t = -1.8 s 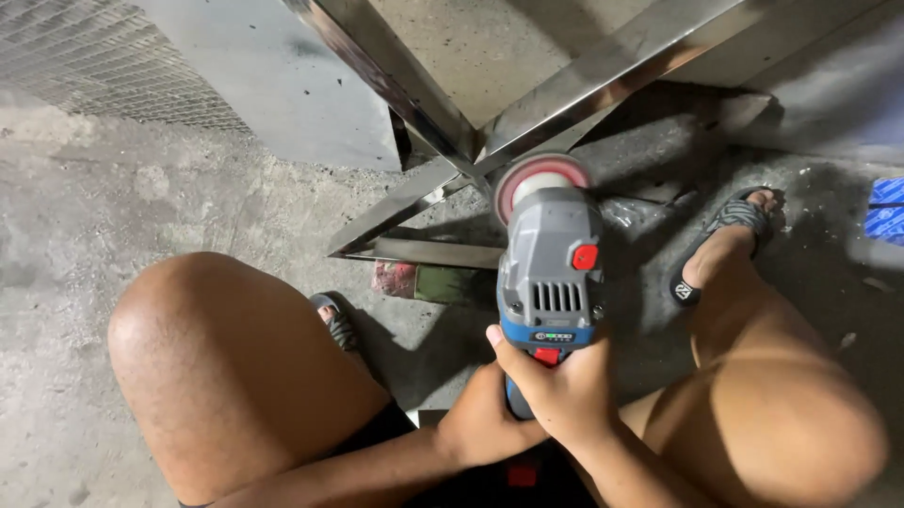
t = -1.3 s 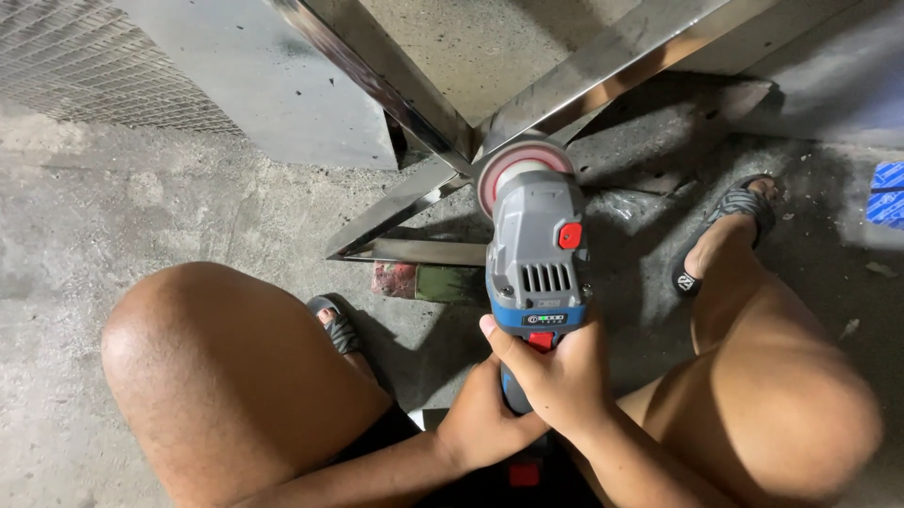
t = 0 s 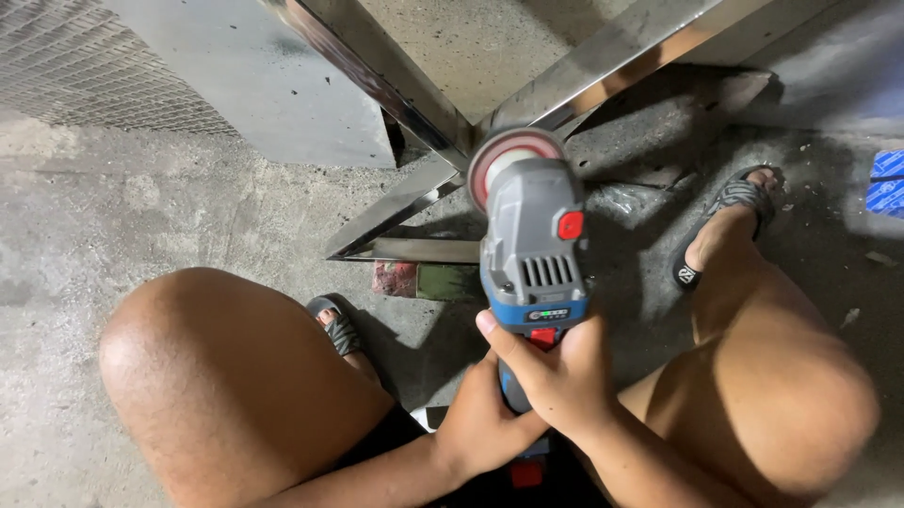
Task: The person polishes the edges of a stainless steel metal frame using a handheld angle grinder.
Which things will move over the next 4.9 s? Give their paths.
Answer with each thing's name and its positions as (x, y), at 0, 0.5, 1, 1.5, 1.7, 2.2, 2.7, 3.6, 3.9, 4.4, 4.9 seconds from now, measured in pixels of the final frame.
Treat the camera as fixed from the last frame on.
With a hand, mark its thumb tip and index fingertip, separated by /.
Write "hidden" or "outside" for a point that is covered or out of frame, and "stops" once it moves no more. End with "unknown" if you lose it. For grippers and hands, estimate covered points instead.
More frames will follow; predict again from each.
blue and grey cordless angle grinder: (534, 289) (532, 293) (560, 285) (541, 286) (535, 289) (591, 269) (547, 285) (554, 283) (579, 271) (562, 283) (590, 276)
left hand: (553, 409)/(537, 354) (555, 413)/(536, 361) (563, 406)/(545, 354) (563, 409)/(542, 357) (558, 412)/(540, 358) (583, 397)/(561, 344) (571, 409)/(550, 358) (577, 403)/(558, 356) (579, 395)/(560, 341) (566, 405)/(552, 352) (578, 398)/(555, 346)
right hand: (494, 327)/(506, 320) (497, 331)/(508, 317) (517, 322)/(527, 290) (508, 325)/(518, 311) (504, 326)/(513, 305) (547, 305)/(560, 277) (514, 324)/(526, 316) (523, 323)/(536, 294) (539, 311)/(555, 275) (526, 326)/(535, 300) (547, 312)/(563, 266)

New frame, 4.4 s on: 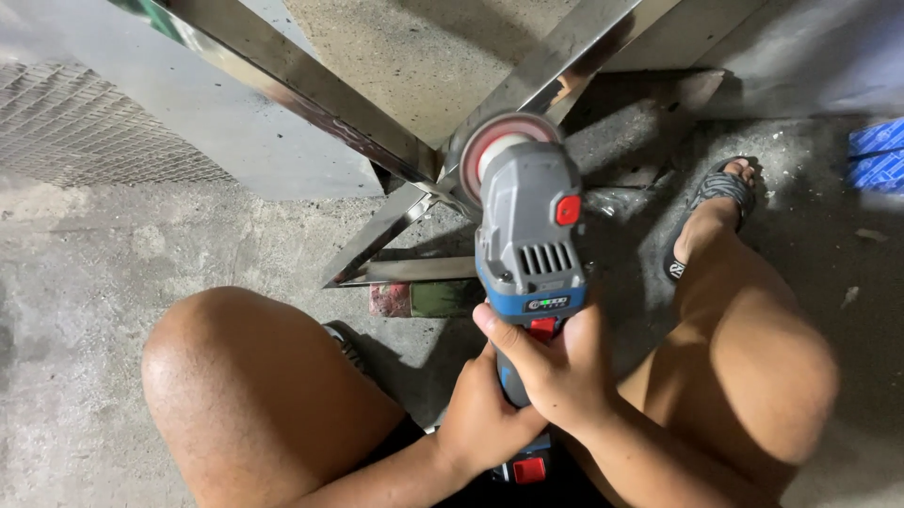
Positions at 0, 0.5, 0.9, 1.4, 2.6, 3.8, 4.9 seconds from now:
blue and grey cordless angle grinder: (528, 282) (552, 273) (572, 268) (538, 271) (512, 298) (476, 305) (483, 297)
left hand: (548, 399)/(533, 351) (557, 391)/(535, 344) (571, 389)/(541, 342) (559, 394)/(535, 346) (544, 416)/(524, 372) (530, 416)/(511, 375) (527, 408)/(506, 362)
right hand: (491, 323)/(498, 299) (508, 308)/(519, 265) (527, 301)/(541, 247) (500, 310)/(505, 281) (478, 334)/(496, 301) (450, 338)/(471, 282) (455, 331)/(469, 304)

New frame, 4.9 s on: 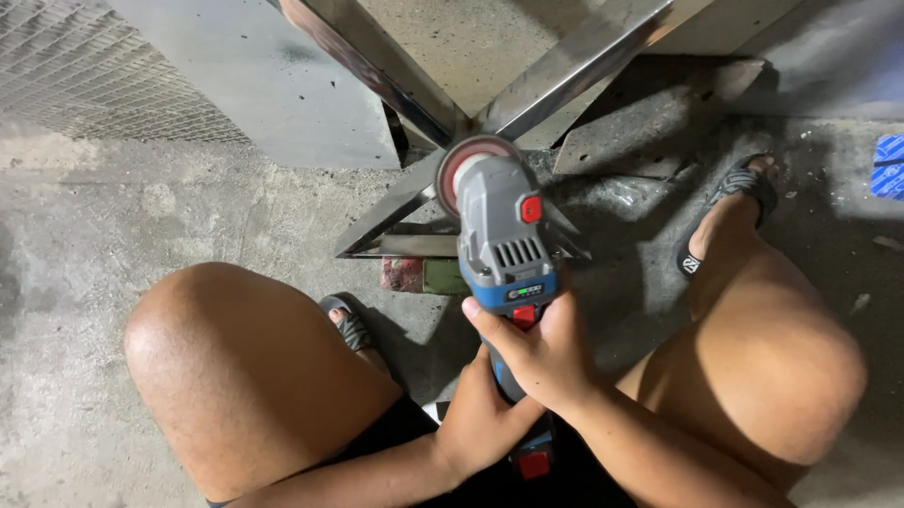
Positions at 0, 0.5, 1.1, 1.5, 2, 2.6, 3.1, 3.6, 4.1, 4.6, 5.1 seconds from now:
blue and grey cordless angle grinder: (506, 278) (513, 274) (495, 283) (517, 282) (582, 295) (567, 279) (560, 282) (538, 278) (518, 269) (529, 260) (543, 250)
left hand: (545, 395)/(523, 346) (545, 392)/(526, 343) (540, 404)/(520, 366) (545, 406)/(523, 359) (551, 434)/(526, 368) (552, 409)/(524, 345) (531, 404)/(524, 366) (529, 397)/(524, 354) (511, 385)/(512, 358) (521, 381)/(515, 349) (532, 377)/(529, 338)
right hand: (478, 312)/(493, 284) (482, 308)/(501, 265) (467, 319)/(499, 259) (483, 315)/(497, 283) (553, 303)/(560, 265) (535, 305)/(538, 262) (588, 301)/(569, 244) (556, 294)/(513, 266) (527, 282)/(504, 242) (547, 271)/(503, 243) (566, 263)/(528, 220)

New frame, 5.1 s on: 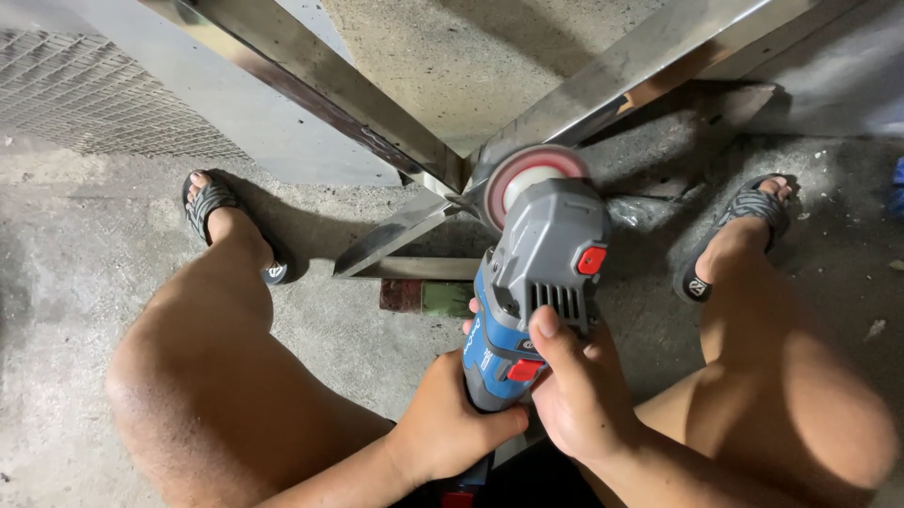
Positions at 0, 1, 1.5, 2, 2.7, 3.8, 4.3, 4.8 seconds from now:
blue and grey cordless angle grinder: (525, 296) (525, 293) (520, 299) (535, 290) (547, 290) (547, 288) (568, 284) (555, 287)
left hand: (514, 421)/(514, 378) (513, 420)/(504, 384) (510, 427)/(501, 394) (519, 418)/(510, 383) (527, 416)/(515, 379) (530, 417)/(520, 380) (544, 410)/(534, 374) (536, 416)/(526, 379)
right hand: (538, 321)/(508, 269) (557, 324)/(506, 266) (552, 326)/(495, 274) (579, 323)/(510, 268) (597, 321)/(521, 265) (596, 322)/(527, 262) (630, 318)/(544, 258) (603, 320)/(535, 262)

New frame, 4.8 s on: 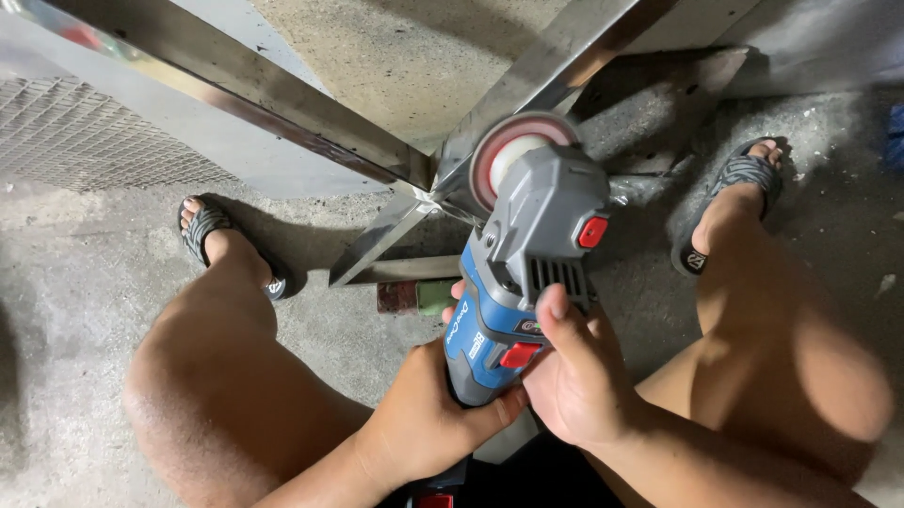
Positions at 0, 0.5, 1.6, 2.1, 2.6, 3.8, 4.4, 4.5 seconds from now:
blue and grey cordless angle grinder: (517, 275) (515, 280) (518, 279) (510, 283) (540, 264) (519, 269) (537, 262) (537, 265)
right hand: (551, 302)/(492, 253) (550, 299)/(487, 263) (557, 300)/(492, 260) (545, 303)/(486, 267) (581, 294)/(511, 235) (552, 302)/(496, 248) (576, 295)/(508, 241) (575, 300)/(513, 237)

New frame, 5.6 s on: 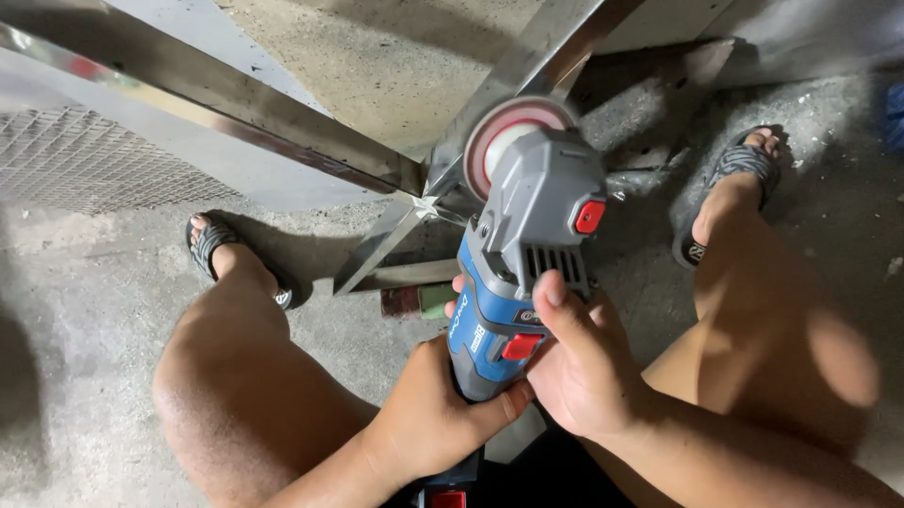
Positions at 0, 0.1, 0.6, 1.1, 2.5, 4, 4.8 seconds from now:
blue and grey cordless angle grinder: (517, 268) (513, 272) (498, 280) (468, 298) (458, 305) (454, 310) (474, 300)
left hand: (518, 400)/(510, 367) (516, 400)/(512, 371) (509, 407)/(508, 384) (485, 414)/(479, 391) (474, 410)/(467, 396) (474, 417)/(467, 404) (488, 415)/(478, 387)
right hand: (548, 284)/(489, 248) (541, 287)/(484, 251) (519, 293)/(473, 267) (482, 307)/(444, 296) (477, 292)/(432, 288) (466, 295)/(429, 297) (497, 289)/(452, 273)

